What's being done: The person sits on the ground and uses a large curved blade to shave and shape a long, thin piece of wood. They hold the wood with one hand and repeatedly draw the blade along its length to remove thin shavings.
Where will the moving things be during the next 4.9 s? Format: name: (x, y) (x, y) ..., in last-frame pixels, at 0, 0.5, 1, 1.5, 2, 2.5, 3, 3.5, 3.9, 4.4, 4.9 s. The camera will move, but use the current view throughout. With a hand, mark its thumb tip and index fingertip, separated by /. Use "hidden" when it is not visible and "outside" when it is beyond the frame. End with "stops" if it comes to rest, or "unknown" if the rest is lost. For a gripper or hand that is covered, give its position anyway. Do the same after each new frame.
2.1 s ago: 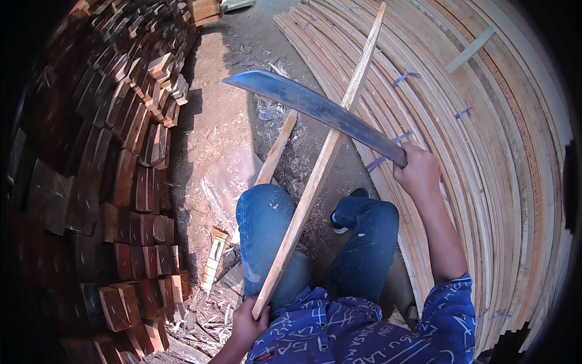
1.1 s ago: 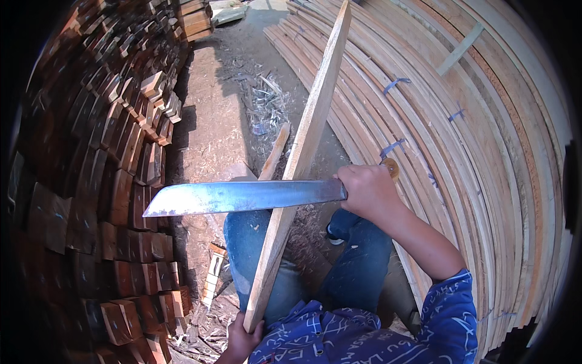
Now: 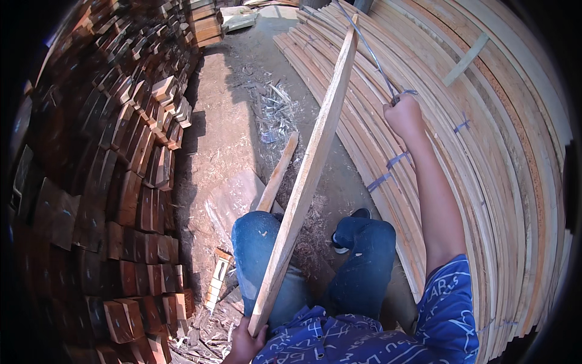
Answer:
large curved machete: (370, 51) (302, 158) (320, 182) (302, 178) (325, 113) (265, 214) (317, 123) (306, 134) (294, 119) (297, 126) (286, 128)
long thin wooden plank: (310, 171) (304, 173) (321, 192) (333, 210) (331, 196) (323, 190) (330, 189) (304, 190) (300, 181) (310, 179) (306, 180)
left hand: (267, 328)/(253, 321) (267, 330)/(254, 321) (273, 328)/(262, 321) (272, 334)/(266, 327) (270, 331)/(263, 319) (269, 330)/(261, 319) (270, 334)/(263, 326) (268, 328)/(259, 321) stops
right hand: (385, 109)/(392, 113) (327, 243)/(339, 249) (333, 271)/(349, 270) (364, 234)/(378, 216) (386, 181)/(389, 175) (343, 246)/(347, 237) (367, 191)/(379, 184) (338, 211)/(351, 208) (338, 193)/(347, 192) (326, 203)/(337, 209) (330, 208)/(343, 211)

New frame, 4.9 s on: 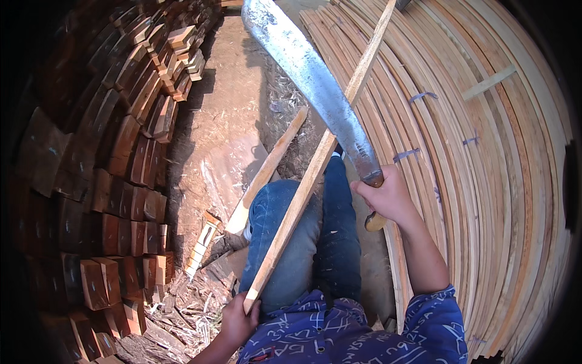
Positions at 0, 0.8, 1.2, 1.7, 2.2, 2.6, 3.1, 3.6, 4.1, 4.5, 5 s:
large curved machete: (324, 93) (310, 98) (345, 86) (334, 84) (285, 115) (318, 106) (320, 115) (278, 149) (333, 100) (283, 181) (324, 101)
long thin wooden plank: (323, 153) (319, 157) (321, 154) (316, 153) (309, 165) (312, 162) (308, 163) (309, 153) (322, 156) (311, 156) (323, 155)
right hand: (353, 184)/(364, 190) (352, 177)/(364, 183) (356, 172)/(368, 179) (355, 167)/(362, 172) (336, 193)/(340, 191) (339, 190)/(348, 198) (339, 208)/(346, 214) (337, 221)/(342, 217) (343, 195)/(352, 203) (331, 247)/(335, 248) (338, 196)/(350, 203)

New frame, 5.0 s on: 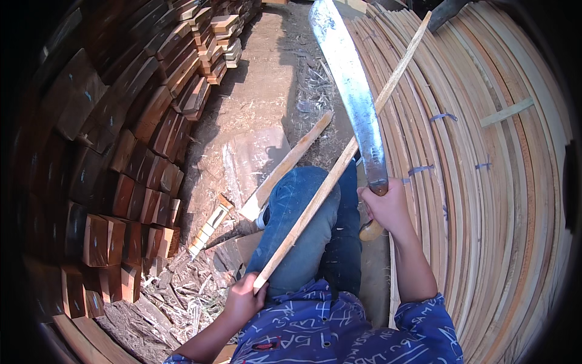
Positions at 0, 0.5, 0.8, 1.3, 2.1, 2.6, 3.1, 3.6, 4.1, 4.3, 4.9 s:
large curved machete: (358, 102) (354, 104) (365, 97) (338, 111) (298, 150) (325, 128) (339, 117) (278, 170) (324, 134) (351, 114) (370, 107)
long thin wooden plank: (348, 153) (352, 158) (355, 158) (348, 160) (346, 160) (333, 166) (343, 163) (345, 168) (333, 175) (343, 165) (343, 163)
right hand: (360, 189)/(369, 198) (368, 190)/(376, 198) (372, 185)/(378, 192) (373, 190)/(382, 195) (358, 217)/(365, 216) (355, 214)/(363, 219) (360, 205)/(370, 210) (347, 225)/(357, 227) (348, 224)/(357, 229) (354, 209)/(363, 216) (356, 200)/(364, 207)

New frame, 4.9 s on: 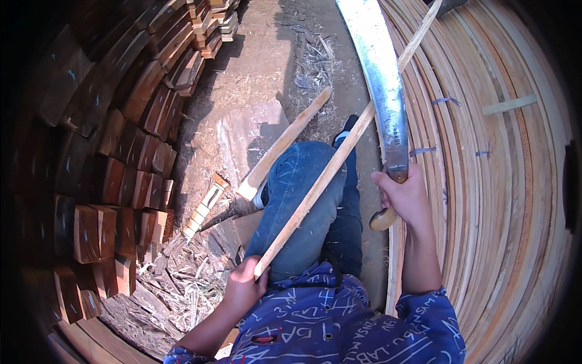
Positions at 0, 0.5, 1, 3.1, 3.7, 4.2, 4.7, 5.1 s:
large curved machete: (386, 84) (322, 106) (343, 114) (344, 116) (338, 117) (359, 104) (280, 152) (333, 110)
long thin wooden plank: (351, 140) (335, 158) (338, 159) (338, 164) (337, 163) (348, 149) (344, 148) (337, 158)
right hand: (368, 180)/(375, 187) (353, 200)/(359, 200) (349, 210)/(356, 214) (349, 207)/(355, 210) (352, 207)/(360, 208) (360, 197)/(371, 203) (350, 218)/(355, 210) (350, 202)/(360, 203)

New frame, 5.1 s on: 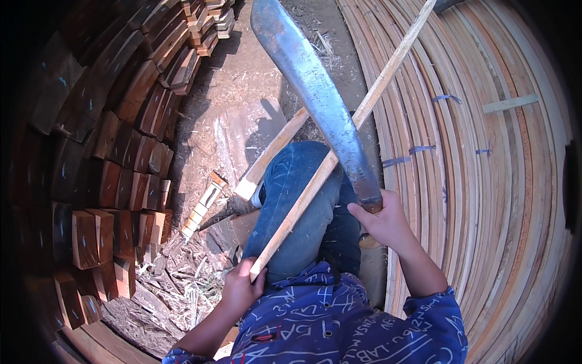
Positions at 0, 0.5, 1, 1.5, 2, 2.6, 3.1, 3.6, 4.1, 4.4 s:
large curved machete: (328, 109) (314, 132) (306, 109) (290, 117) (208, 187) (227, 150) (237, 162) (257, 114) (363, 32) (291, 82)
long thin wooden plank: (334, 157) (347, 131) (345, 123) (268, 131) (246, 146) (301, 130) (287, 126) (287, 109) (301, 116) (317, 98)
left hand: (264, 271)/(256, 262) (264, 269)/(257, 261) (261, 273)/(254, 265) (249, 286)/(239, 276) (240, 294)/(214, 278) (236, 270)/(214, 247) (228, 256)/(210, 233) (232, 254)/(211, 233) (244, 251)/(224, 233) (255, 257)/(232, 234)
right hand: (347, 203)/(357, 204) (346, 218)/(353, 219) (342, 213)/(346, 207) (342, 213)/(343, 208) (305, 208)/(313, 195) (301, 186)/(315, 180) (311, 167)/(316, 159) (327, 160)/(334, 157) (382, 98)/(388, 98) (372, 142)/(377, 139)

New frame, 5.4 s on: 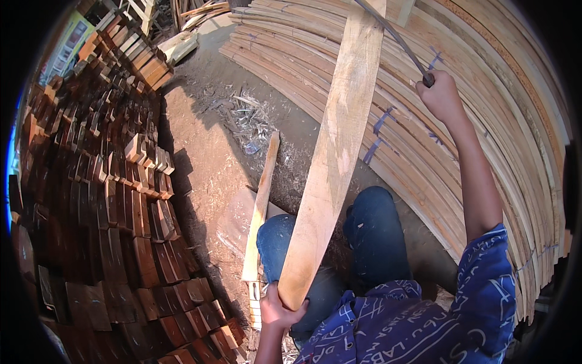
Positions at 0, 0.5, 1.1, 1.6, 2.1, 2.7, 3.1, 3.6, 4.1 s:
large curved machete: (389, 29) (255, 225) (287, 139) (323, 99) (330, 87) (292, 163) (313, 73) (319, 104) (309, 120)
long thin wooden plank: (337, 150) (304, 158) (305, 165) (305, 161) (317, 156) (320, 134) (324, 141) (317, 145) (314, 148)
left hand: (304, 301)/(278, 281) (305, 294)/(278, 281) (289, 298)/(265, 282) (292, 300)/(263, 285) stops
right hand: (417, 88)/(422, 92) (343, 234)/(348, 230) (357, 216)/(362, 215) (369, 188)/(378, 191) (375, 184)/(382, 190) (383, 200)/(381, 195) (381, 161)/(386, 166) (389, 176)/(401, 182) (387, 188)/(391, 190)

